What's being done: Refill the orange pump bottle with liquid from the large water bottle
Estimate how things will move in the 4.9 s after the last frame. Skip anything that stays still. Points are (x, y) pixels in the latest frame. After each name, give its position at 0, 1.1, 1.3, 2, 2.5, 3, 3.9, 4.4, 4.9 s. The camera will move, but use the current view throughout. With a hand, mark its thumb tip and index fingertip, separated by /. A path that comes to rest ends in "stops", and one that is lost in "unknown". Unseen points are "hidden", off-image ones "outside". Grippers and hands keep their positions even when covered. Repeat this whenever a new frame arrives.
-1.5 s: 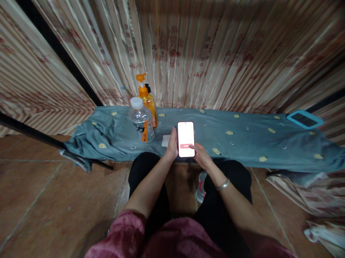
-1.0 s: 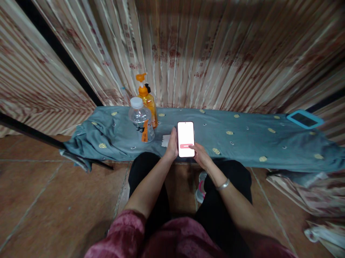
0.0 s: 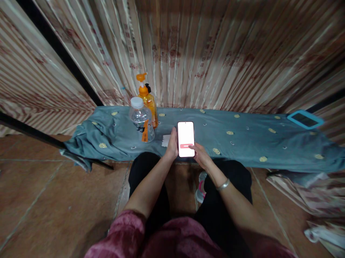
smartphone: (186, 139) (186, 139) (186, 139) (186, 139) (186, 139) (186, 138) (181, 134) (197, 126) (241, 129)
right hand: (187, 142)/(184, 142) (188, 141)/(184, 142) (187, 141)/(184, 142) (187, 141)/(184, 142) (188, 140)/(185, 141) (189, 140)/(185, 141) (180, 144)/(185, 137) (197, 136)/(195, 137) (240, 130)/(242, 132)

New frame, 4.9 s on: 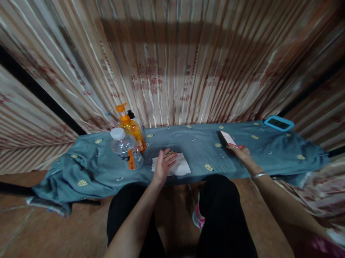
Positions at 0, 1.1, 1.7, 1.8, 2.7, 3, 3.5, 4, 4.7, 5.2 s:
smartphone: (228, 140) hidden (239, 142) stops
large clear water bottle: (127, 150) (127, 150) (127, 150) (127, 150) (136, 155) stops
white bottle cap: (118, 133) (118, 133) (118, 133) (118, 133) hidden hidden (125, 140) stops
left hand: (161, 148)/(170, 149) (163, 159)/(162, 158) (146, 169)/(144, 165) (139, 170)/(129, 160) (143, 161)/(132, 152) stops

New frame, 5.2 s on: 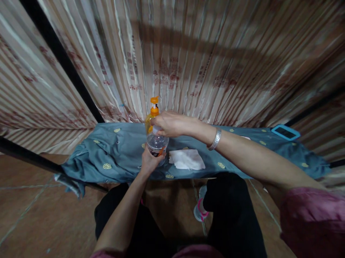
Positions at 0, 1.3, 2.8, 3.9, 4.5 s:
orange pump bottle: (151, 124) (151, 124) (151, 124) (171, 125) (187, 146)
orange pump head with tube: (155, 106) (155, 106) (155, 106) (175, 103) (196, 121)
right hand: (157, 134)/(155, 129) (156, 134)/(154, 130) (198, 144)/(198, 137) (168, 112)/(171, 111) (188, 130)/(192, 129)

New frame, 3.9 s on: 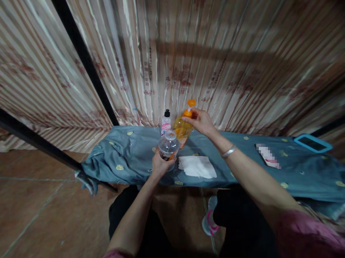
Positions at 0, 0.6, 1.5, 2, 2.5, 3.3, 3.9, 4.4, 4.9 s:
orange pump bottle: (182, 130) (202, 152) (206, 147) (203, 146) (203, 145) (201, 146) stops
orange pump head with tube: (189, 109) (211, 127) (212, 129) (209, 128) stops
left hand: (175, 158)/(165, 146) (174, 155)/(162, 144) (206, 161)/(192, 137) (201, 158)/(193, 146) stops
right hand: (181, 117)/(184, 116) (201, 136)/(205, 135) (203, 140)/(202, 137) (202, 137)/(202, 135) (201, 137)/(201, 133) stops

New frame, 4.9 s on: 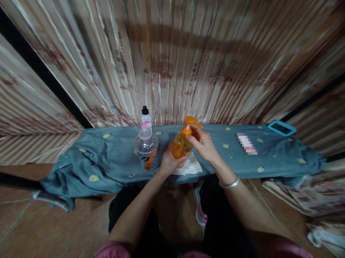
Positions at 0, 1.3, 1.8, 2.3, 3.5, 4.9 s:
large clear water bottle: (147, 150) (147, 150) (147, 150) (147, 150) (147, 150) (158, 169)
orange pump bottle: (182, 146) (182, 146) (183, 146) (183, 146) (184, 146) (194, 154)
orange pump head with tube: (188, 126) (198, 109) (242, 92) (296, 120) (214, 141) (214, 141)
left hand: (186, 157)/(178, 144) (187, 157)/(179, 145) (187, 157)/(180, 145) (185, 157)/(177, 145) (188, 163)/(173, 139) (170, 177)/(157, 165)
right hand: (183, 135)/(183, 129) (187, 122)/(194, 114) (221, 110)/(233, 104) (268, 133)/(276, 128) (219, 150)/(227, 142) (180, 188)/(174, 181)

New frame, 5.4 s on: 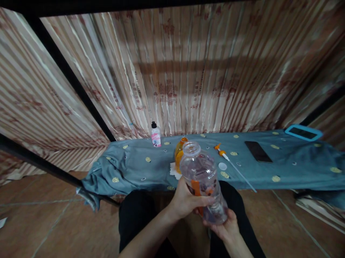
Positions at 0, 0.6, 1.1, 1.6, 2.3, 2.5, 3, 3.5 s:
large clear water bottle: (203, 183) (219, 174) (218, 176) (223, 176) (230, 181) (232, 183) (236, 183) (230, 180)
orange pump bottle: (180, 153) (184, 154) (184, 150) (186, 149) (188, 151) (188, 150) (191, 150) (188, 148)
left hand: (218, 201)/(210, 187) (191, 149)/(182, 133) (190, 149)/(190, 141) (192, 149)/(193, 143) (196, 159)/(193, 142) (196, 157)/(192, 143) (197, 156)/(194, 142) (196, 152)/(193, 141)
right hand: (226, 206)/(210, 203) (240, 193)/(224, 186) (238, 191)/(226, 189) (243, 192)/(234, 189) (250, 198)/(242, 192) (248, 199)/(245, 192) (258, 204)/(252, 194) (256, 209)/(245, 198)

